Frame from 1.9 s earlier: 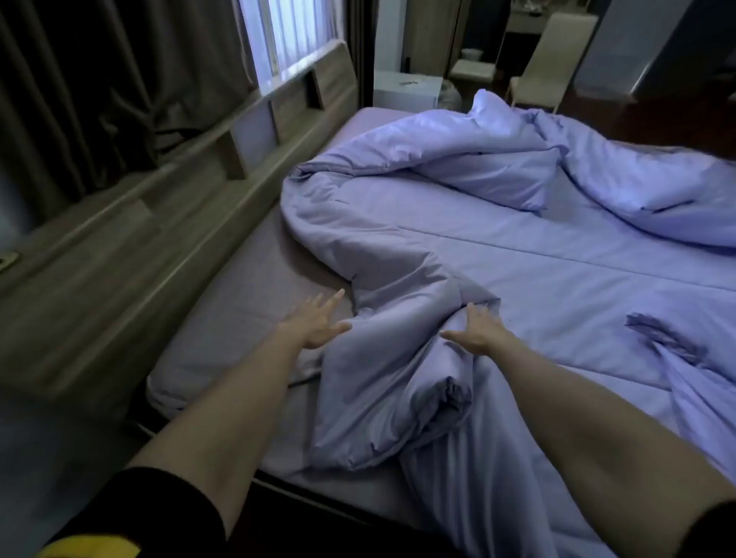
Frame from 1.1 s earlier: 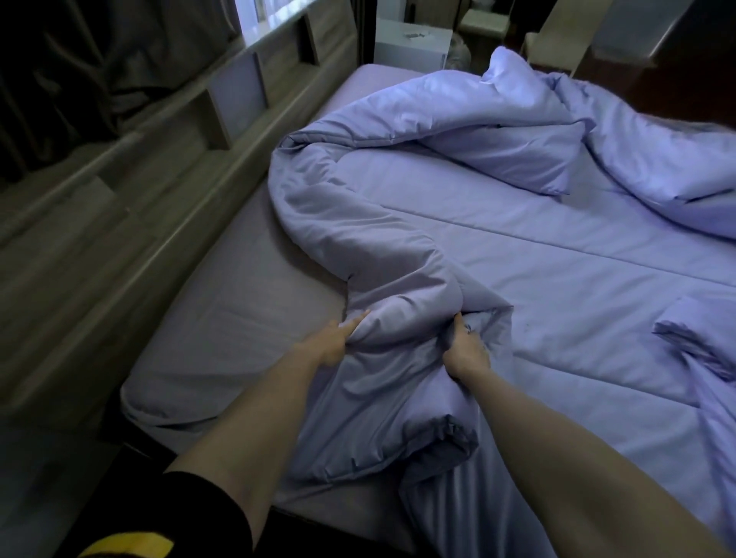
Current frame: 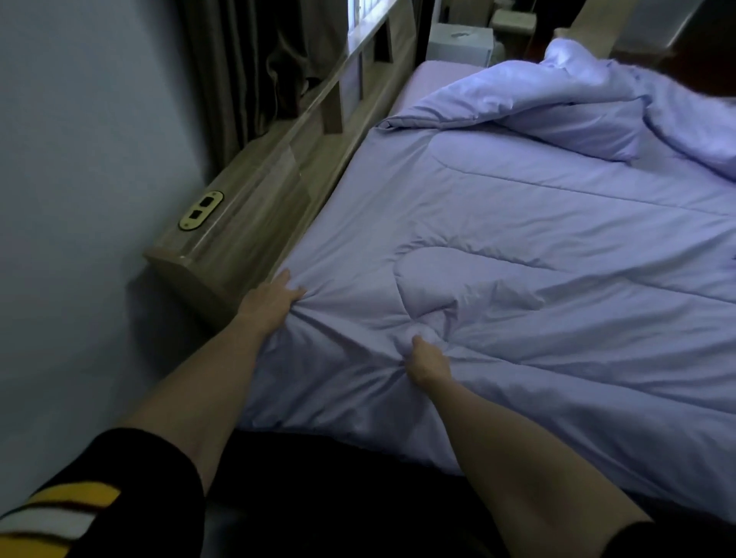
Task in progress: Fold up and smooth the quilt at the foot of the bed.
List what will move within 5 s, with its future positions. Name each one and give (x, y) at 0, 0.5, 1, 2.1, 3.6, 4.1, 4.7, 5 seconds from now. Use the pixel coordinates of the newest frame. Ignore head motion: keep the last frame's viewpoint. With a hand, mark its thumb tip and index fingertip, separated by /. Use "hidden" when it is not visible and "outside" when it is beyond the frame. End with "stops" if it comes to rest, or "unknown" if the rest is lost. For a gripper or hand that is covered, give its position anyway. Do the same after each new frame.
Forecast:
lavender quilt: (535, 236) (554, 239) (586, 228) (586, 228) (650, 244) (666, 233) outside outside
left hand: (293, 300)/(305, 284) (293, 318)/(301, 290) (393, 270)/(389, 244) outside outside outside outside outside
right hand: (416, 355)/(418, 342) (423, 338)/(435, 320) (465, 300)/(483, 275) outside outside outside outside outside

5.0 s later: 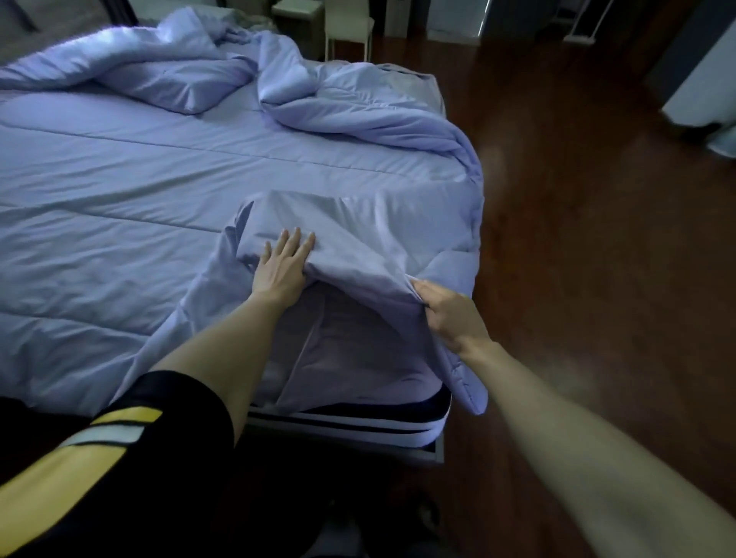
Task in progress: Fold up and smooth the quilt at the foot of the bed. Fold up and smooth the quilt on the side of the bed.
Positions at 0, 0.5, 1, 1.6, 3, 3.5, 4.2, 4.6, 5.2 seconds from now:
lavender quilt: (224, 173) (244, 191) (266, 211) (351, 226) (234, 198) stops
left hand: (308, 274)/(308, 237) (361, 369)/(364, 331) (458, 439)/(450, 402) (599, 506)/(566, 467) (562, 263)/(519, 240) (534, 153)/(501, 140) (451, 92)/(427, 84) (425, 82)/(402, 77) (406, 100)/(377, 98)
right hand: (432, 304)/(413, 282) (490, 363)/(469, 357) (558, 404)/(541, 391) (682, 418)/(679, 425) (608, 224)/(599, 192) (578, 130)/(573, 108) (484, 74)/(477, 58) (440, 63)/(432, 45) (379, 71)/(360, 56)

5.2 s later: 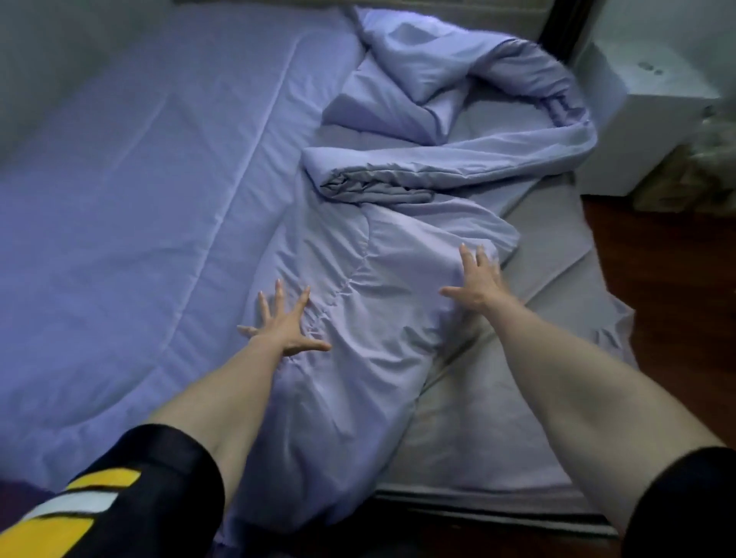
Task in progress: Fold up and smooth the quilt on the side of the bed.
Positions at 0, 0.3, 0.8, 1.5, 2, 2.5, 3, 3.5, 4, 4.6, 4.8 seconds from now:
lavender quilt: (259, 201) (240, 200) (238, 209) (273, 227) (308, 269) (336, 378) (328, 203) stops
left hand: (332, 349)/(309, 286) (321, 336)/(280, 281) (292, 333)/(292, 286) (357, 452)/(383, 386) outside outside outside outside outside outside outside
right hand: (438, 291)/(463, 244) (425, 289)/(444, 240) (451, 274)/(442, 269) (684, 528)/(658, 481) outside outside outside outside outside outside outside

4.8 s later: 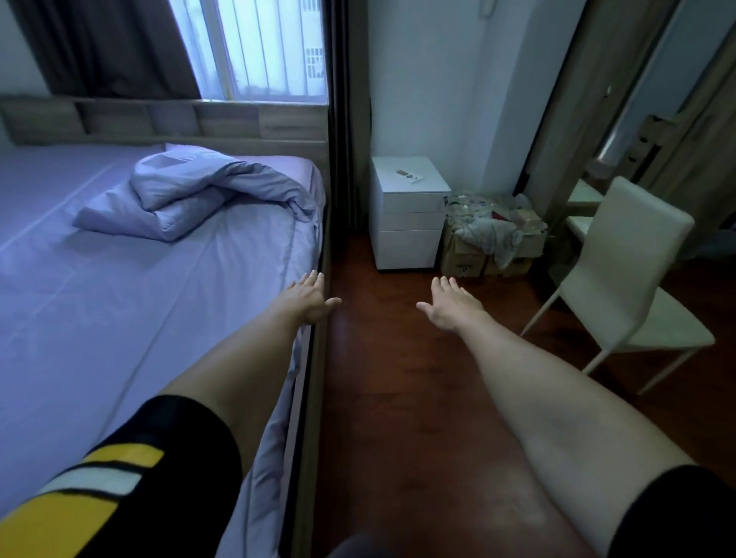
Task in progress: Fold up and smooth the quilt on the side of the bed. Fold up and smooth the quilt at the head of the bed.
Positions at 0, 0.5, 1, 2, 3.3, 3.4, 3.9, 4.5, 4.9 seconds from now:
lavender quilt: (132, 299) (132, 299) (132, 299) (132, 299) (204, 108) (217, 99) (280, 148) (272, 147) (254, 133)
left hand: (338, 296)/(317, 270) (321, 222)/(302, 208) (298, 184)/(279, 176) (196, 164)/(171, 168) (258, 139)/(258, 136) (275, 132)/(274, 133) (318, 142)/(307, 143) (291, 166)/(280, 164) (289, 165)/(279, 162)
right hand: (419, 298)/(439, 273) (384, 218)/(395, 202) (349, 175)/(355, 163) (237, 152)/(230, 144) (279, 127)/(265, 125) (294, 127)/(281, 124) (333, 135)/(328, 137) (304, 139)/(310, 133) (321, 146)/(315, 139)

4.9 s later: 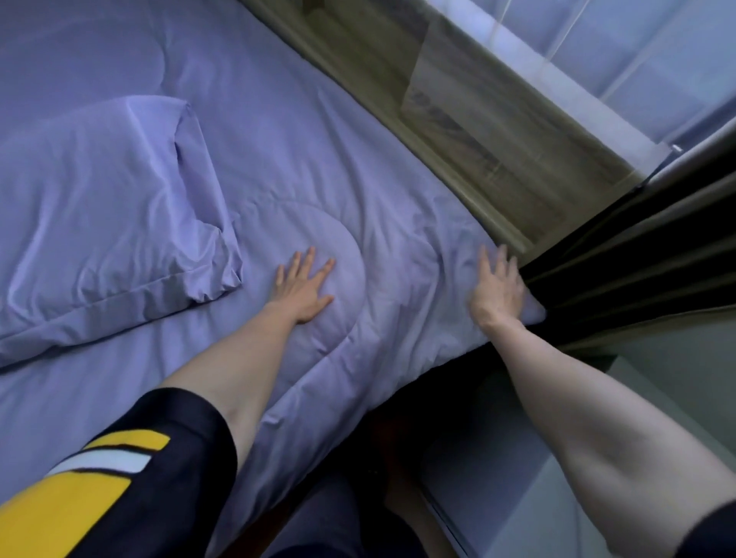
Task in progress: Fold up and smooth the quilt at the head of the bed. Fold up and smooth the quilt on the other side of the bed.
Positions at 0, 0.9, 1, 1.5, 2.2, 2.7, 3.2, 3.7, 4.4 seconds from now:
lavender quilt: (241, 196) (289, 198) (290, 202) (274, 227) (268, 229) (269, 240) outside stops
left hand: (332, 293)/(328, 257) (326, 262)/(315, 231) (325, 267)/(315, 236) (320, 308)/(312, 273) (301, 306)/(292, 271) (300, 312)/(290, 278) (265, 369)/(232, 330) (232, 462)/(192, 419) outside
right hand: (480, 287)/(488, 248) (411, 270)/(440, 282) (399, 293)/(418, 317) (432, 323)/(415, 338) (396, 297)/(422, 290) (383, 290)/(413, 284) (304, 325)/(331, 293) (327, 404)/(347, 359) outside

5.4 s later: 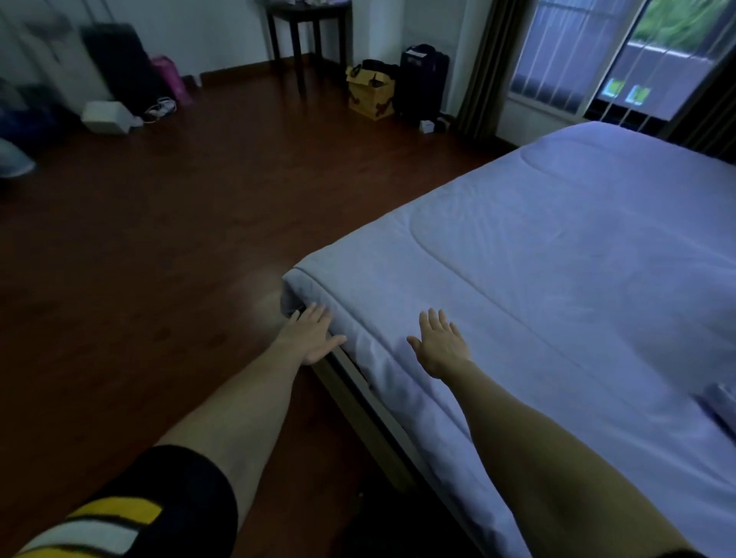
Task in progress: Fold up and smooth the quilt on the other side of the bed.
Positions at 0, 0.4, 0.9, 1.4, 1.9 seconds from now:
lavender quilt: (587, 293) (587, 293) (451, 252) (420, 259) (417, 277)
left hand: (345, 332)/(329, 304) (311, 302)/(296, 287) (305, 264)/(311, 283) (299, 243)/(303, 259) (278, 253)/(269, 264)
right hand: (411, 333)/(426, 308) (364, 302)/(376, 281) (354, 303)/(375, 288) (344, 301)/(369, 293) (338, 309)/(364, 300)

